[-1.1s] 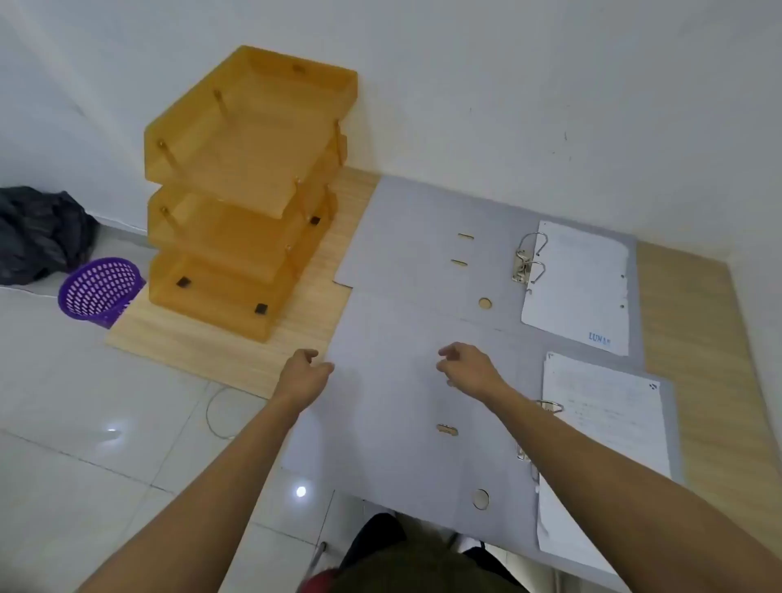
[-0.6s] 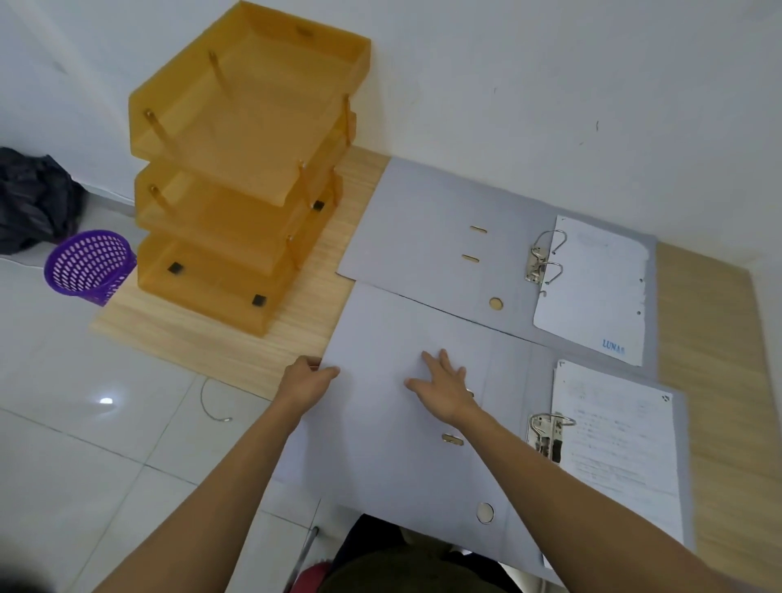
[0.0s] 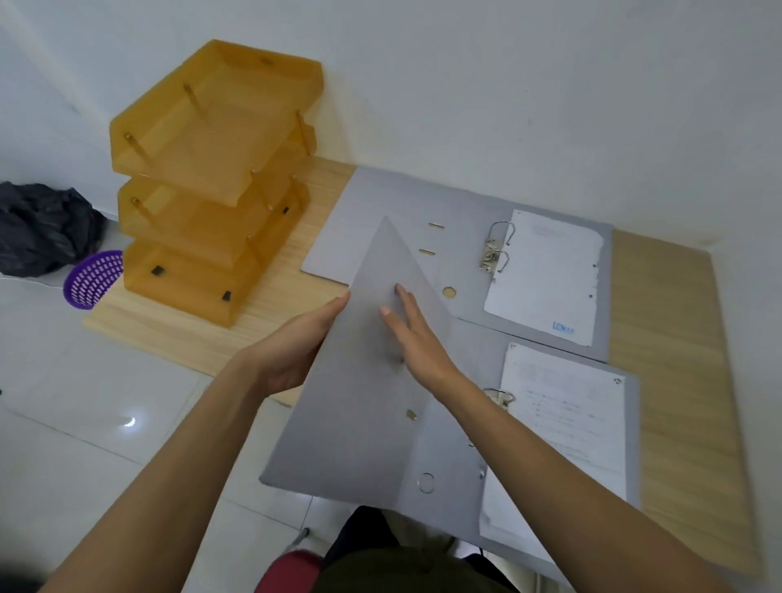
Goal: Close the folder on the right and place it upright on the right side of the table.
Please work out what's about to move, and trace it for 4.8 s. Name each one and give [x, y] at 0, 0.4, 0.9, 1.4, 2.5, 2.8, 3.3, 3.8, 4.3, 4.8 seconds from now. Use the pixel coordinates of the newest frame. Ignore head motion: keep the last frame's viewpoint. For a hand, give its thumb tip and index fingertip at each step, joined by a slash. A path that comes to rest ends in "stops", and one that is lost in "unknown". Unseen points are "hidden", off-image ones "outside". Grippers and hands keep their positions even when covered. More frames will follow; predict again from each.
grey lever arch binder: [458, 422] [535, 460] [546, 451] [541, 456] [631, 369] [737, 335] [738, 357] [763, 306] [767, 267] [763, 260]
left hand: [356, 291]/[388, 305] [538, 333]/[512, 315] [516, 413]/[475, 373] [524, 437]/[486, 400] [743, 399]/[722, 373] [764, 427]/[751, 330] [728, 444]/[719, 338] outside/[762, 292] outside/[774, 270] [762, 351]/[730, 309]
right hand: [382, 302]/[398, 280] [526, 298]/[518, 290] [647, 411]/[693, 378] [564, 450]/[577, 399] outside/[769, 335] [753, 387]/outside [744, 428]/[769, 404] outside outside outside/[775, 338]

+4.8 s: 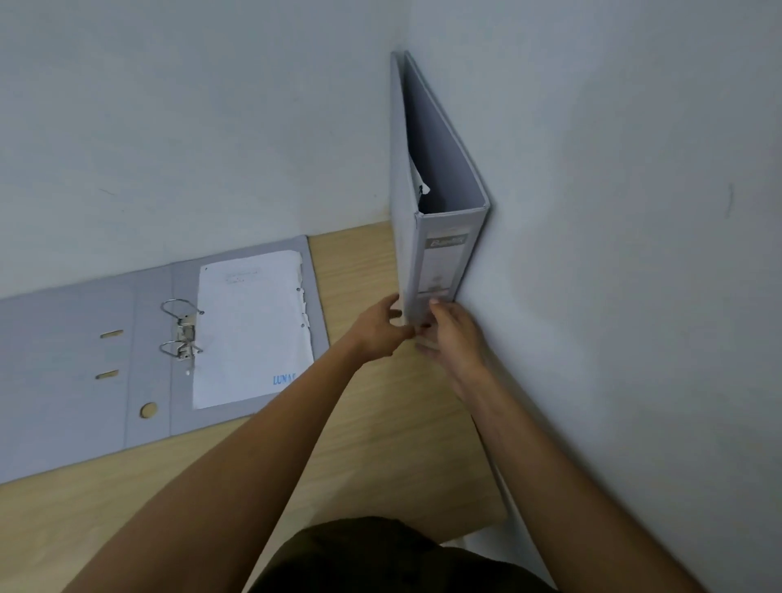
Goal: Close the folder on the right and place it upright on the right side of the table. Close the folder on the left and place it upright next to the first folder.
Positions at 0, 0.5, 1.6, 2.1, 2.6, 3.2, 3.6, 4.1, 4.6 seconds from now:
grey lever arch binder: [434, 208] [457, 202] stops
grey lever arch binder: [147, 352] [147, 352] [173, 354] [178, 385] [129, 395] [182, 363] [259, 377] [264, 382] [266, 383]
left hand: [417, 327]/[394, 290] [232, 397]/[232, 375] outside outside outside [98, 366]/[92, 328] [162, 417]/[142, 401] [179, 437]/[152, 408] [111, 398]/[179, 412]
right hand: [432, 302]/[425, 307] [288, 370]/[291, 371] [69, 465]/[90, 418] outside/[23, 417] outside [61, 320]/[81, 314] [277, 368]/[288, 341] [224, 431]/[230, 378] [209, 394]/[246, 359]

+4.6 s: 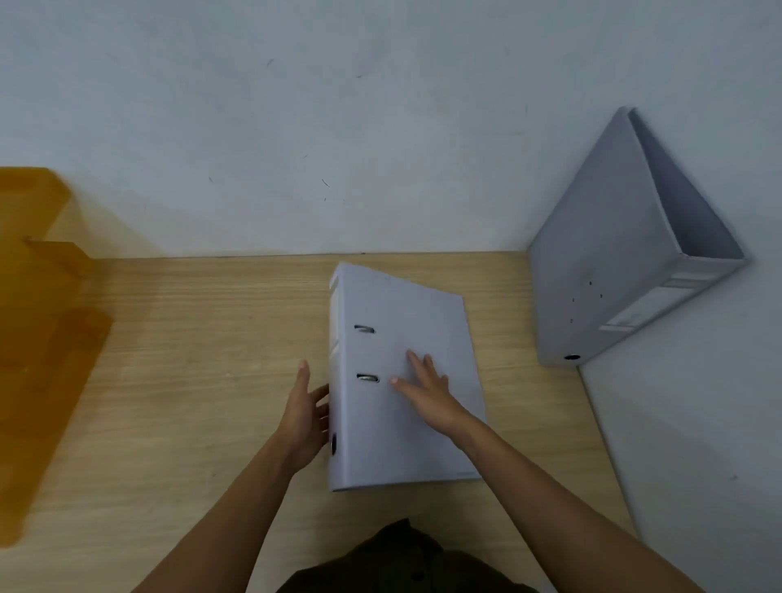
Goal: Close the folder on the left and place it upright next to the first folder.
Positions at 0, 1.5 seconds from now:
grey lever arch binder: [401, 379] [574, 290]
left hand: [311, 360]/[343, 387] [557, 374]/[531, 307]
right hand: [391, 376]/[410, 352] [578, 375]/[584, 332]

